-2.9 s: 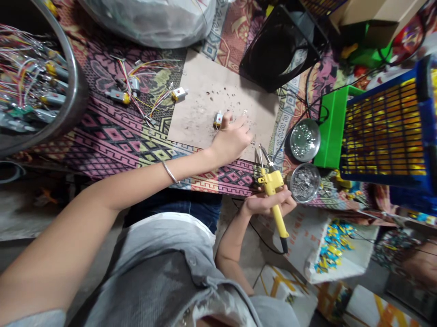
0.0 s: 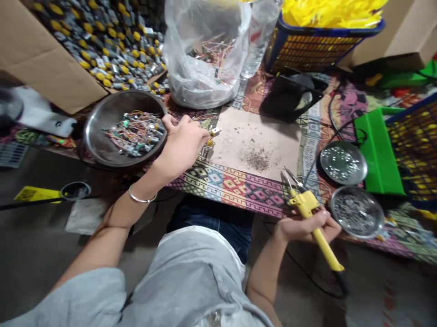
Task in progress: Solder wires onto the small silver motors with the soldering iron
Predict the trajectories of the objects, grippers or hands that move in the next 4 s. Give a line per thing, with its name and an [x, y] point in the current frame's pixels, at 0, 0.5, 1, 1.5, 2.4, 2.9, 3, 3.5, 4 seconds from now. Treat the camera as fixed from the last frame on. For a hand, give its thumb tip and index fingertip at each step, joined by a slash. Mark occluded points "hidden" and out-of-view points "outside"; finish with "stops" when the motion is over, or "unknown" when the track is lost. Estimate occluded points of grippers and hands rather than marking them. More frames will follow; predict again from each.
yellow soldering iron: [309, 209] [306, 207] [305, 205] [319, 211] [419, 256] [423, 280] [423, 285] [428, 291] [419, 270]
small silver motor with wires: [208, 143] [146, 129] hidden hidden hidden hidden hidden hidden hidden
small silver motor with wires: [215, 133] [215, 133] [215, 133] [213, 132] [249, 144] stops
left hand: [206, 134]/[206, 146] [137, 118]/[142, 125] unknown
right hand: [326, 214]/[317, 218] [322, 213]/[315, 217] [318, 211]/[313, 217] [344, 221]/[330, 221] outside/[436, 275] unknown

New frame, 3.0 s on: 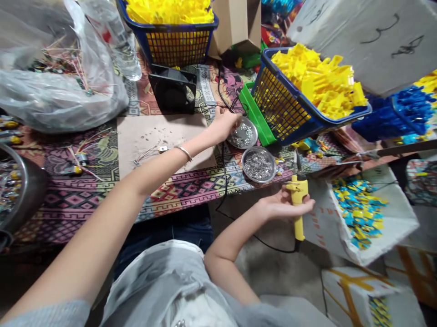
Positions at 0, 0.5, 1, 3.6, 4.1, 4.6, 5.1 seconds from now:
yellow soldering iron: [298, 193] [301, 195] [291, 187] [310, 210] [274, 187] [275, 179] [275, 178]
left hand: [232, 128]/[238, 129] [219, 139]/[223, 136] [185, 159]/[183, 145] [230, 166]/[227, 165] [187, 161]/[191, 164] [190, 154]/[193, 153] [189, 164]/[189, 168]
right hand: [313, 201]/[303, 198] [314, 205]/[307, 200] [305, 195]/[298, 190] [324, 222]/[320, 214] [292, 189]/[285, 187] [287, 184]/[282, 182] [287, 183]/[281, 177]

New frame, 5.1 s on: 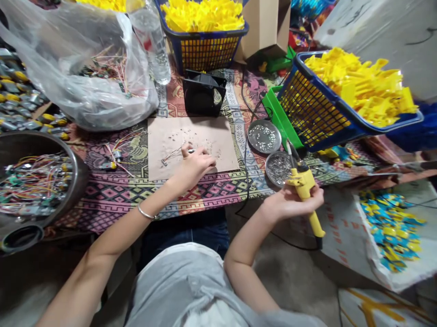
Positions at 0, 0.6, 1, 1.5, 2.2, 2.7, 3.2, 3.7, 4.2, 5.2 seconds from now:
yellow soldering iron: [305, 186] [296, 180] [299, 182] [298, 182] [279, 170] [281, 167] [284, 165] [280, 163] [274, 168] [243, 169]
small silver motor with wires: [190, 149] [190, 149] [190, 149] [190, 149] [190, 149] [190, 149] [190, 149] [190, 149] [185, 150] [198, 155]
left hand: [212, 166]/[212, 169] [207, 160]/[212, 156] [203, 161]/[214, 149] [210, 161]/[212, 159] [204, 161]/[213, 163] [201, 160]/[213, 162] [200, 159]/[213, 161] [201, 160]/[212, 162] [173, 148]/[176, 144] [191, 164]/[198, 170]
right hand: [320, 192]/[312, 185] [312, 184]/[302, 179] [312, 187]/[306, 180] [312, 186]/[305, 179] [295, 168]/[288, 170] [296, 167]/[291, 168] [302, 164]/[294, 165] [296, 162]/[287, 163] [290, 166]/[283, 163] [253, 162]/[251, 166]

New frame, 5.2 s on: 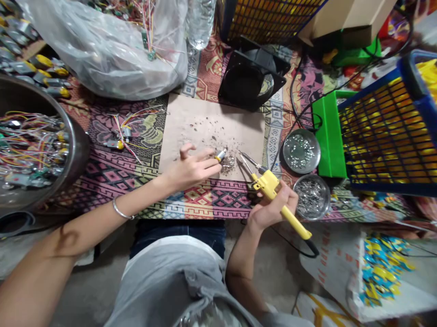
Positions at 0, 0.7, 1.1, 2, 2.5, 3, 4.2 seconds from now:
yellow soldering iron: [270, 188] [274, 194] [265, 206] [263, 206] [264, 206] [261, 206] [253, 208]
small silver motor with wires: [221, 156] [228, 147] stops
left hand: [210, 165]/[215, 171] [213, 150]/[221, 159] [221, 159]/[223, 161] [225, 160]/[224, 163] stops
right hand: [289, 188]/[281, 187] [294, 194]/[282, 205] [285, 209]/[274, 213] [283, 213]/[272, 214] [283, 210]/[273, 214] [277, 212]/[268, 215] [270, 215]/[260, 219]

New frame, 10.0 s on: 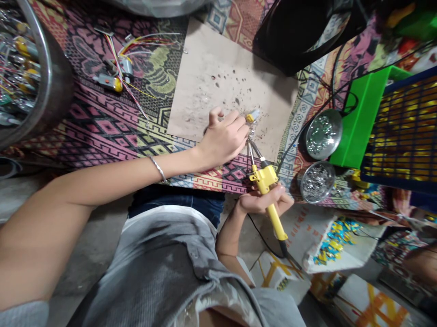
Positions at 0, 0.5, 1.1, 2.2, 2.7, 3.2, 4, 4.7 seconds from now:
right hand: [284, 190]/[270, 196] [287, 194]/[273, 198] [289, 196]/[274, 198] [286, 192]/[271, 197] [287, 190]/[268, 196] [293, 197]/[274, 198] [292, 195]/[272, 196] [288, 190]/[270, 196]

